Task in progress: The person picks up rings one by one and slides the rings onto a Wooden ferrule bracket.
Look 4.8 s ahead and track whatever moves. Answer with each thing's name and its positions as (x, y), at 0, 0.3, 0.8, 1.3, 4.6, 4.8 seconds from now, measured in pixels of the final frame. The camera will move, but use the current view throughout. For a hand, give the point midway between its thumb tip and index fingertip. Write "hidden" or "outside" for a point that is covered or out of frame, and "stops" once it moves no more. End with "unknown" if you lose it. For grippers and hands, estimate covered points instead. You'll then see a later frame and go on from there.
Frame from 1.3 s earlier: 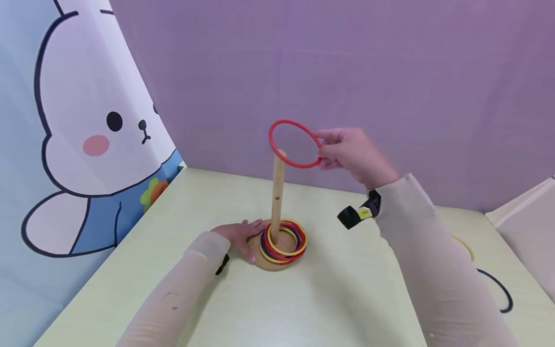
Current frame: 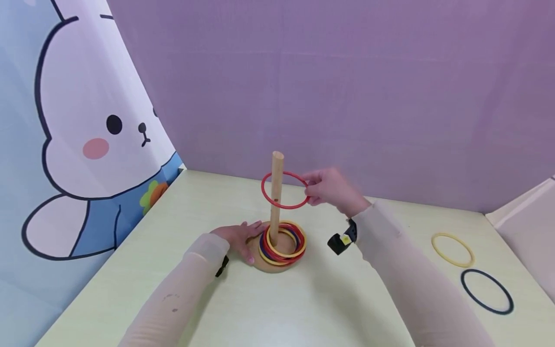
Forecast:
red plastic ring: (286, 190) (283, 204) (284, 219) (285, 230) (286, 236) (286, 236)
yellow plastic ring: (453, 250) (453, 250) (453, 250) (453, 250) hidden (421, 253)
right hand: (298, 187) (297, 201) (298, 219) (299, 228) unknown

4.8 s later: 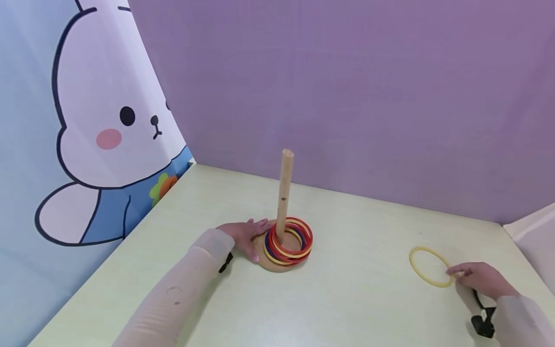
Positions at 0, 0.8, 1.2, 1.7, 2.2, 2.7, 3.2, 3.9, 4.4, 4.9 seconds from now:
yellow plastic ring: (431, 266) (430, 267) (425, 269) (420, 260) (414, 251) (403, 228) (390, 215) (369, 195) (363, 177) (357, 159)
right hand: (450, 275) (443, 271) (437, 272) unknown

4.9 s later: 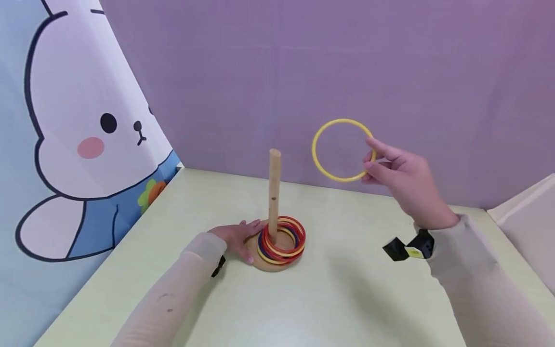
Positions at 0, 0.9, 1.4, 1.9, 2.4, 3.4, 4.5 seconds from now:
yellow plastic ring: (343, 150) (308, 151) (293, 161) (285, 169) (285, 173) (285, 211) (284, 235)
right hand: (363, 151) (328, 146) (314, 158) (306, 165) (305, 174) (302, 212) (300, 235)

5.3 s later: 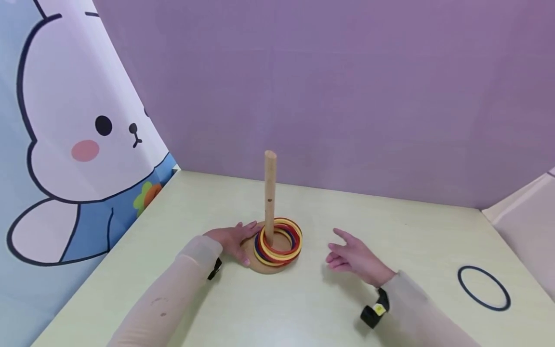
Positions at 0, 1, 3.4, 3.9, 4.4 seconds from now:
dark blue plastic ring: (484, 288) (484, 288) (479, 296) (448, 286) (418, 277)
right hand: (331, 239) (420, 250) (462, 278) unknown

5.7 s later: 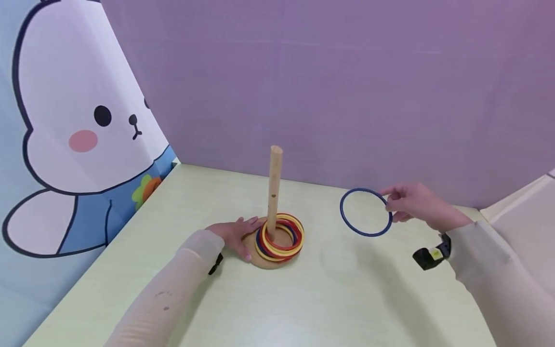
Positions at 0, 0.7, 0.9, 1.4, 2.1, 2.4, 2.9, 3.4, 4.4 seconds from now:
dark blue plastic ring: (366, 212) (357, 160) (349, 149) (317, 138) (292, 139) (284, 147) (285, 160) (288, 169) hidden
right hand: (379, 202) (376, 158) (367, 149) (337, 137) (312, 137) (304, 143) (303, 154) (304, 163) unknown

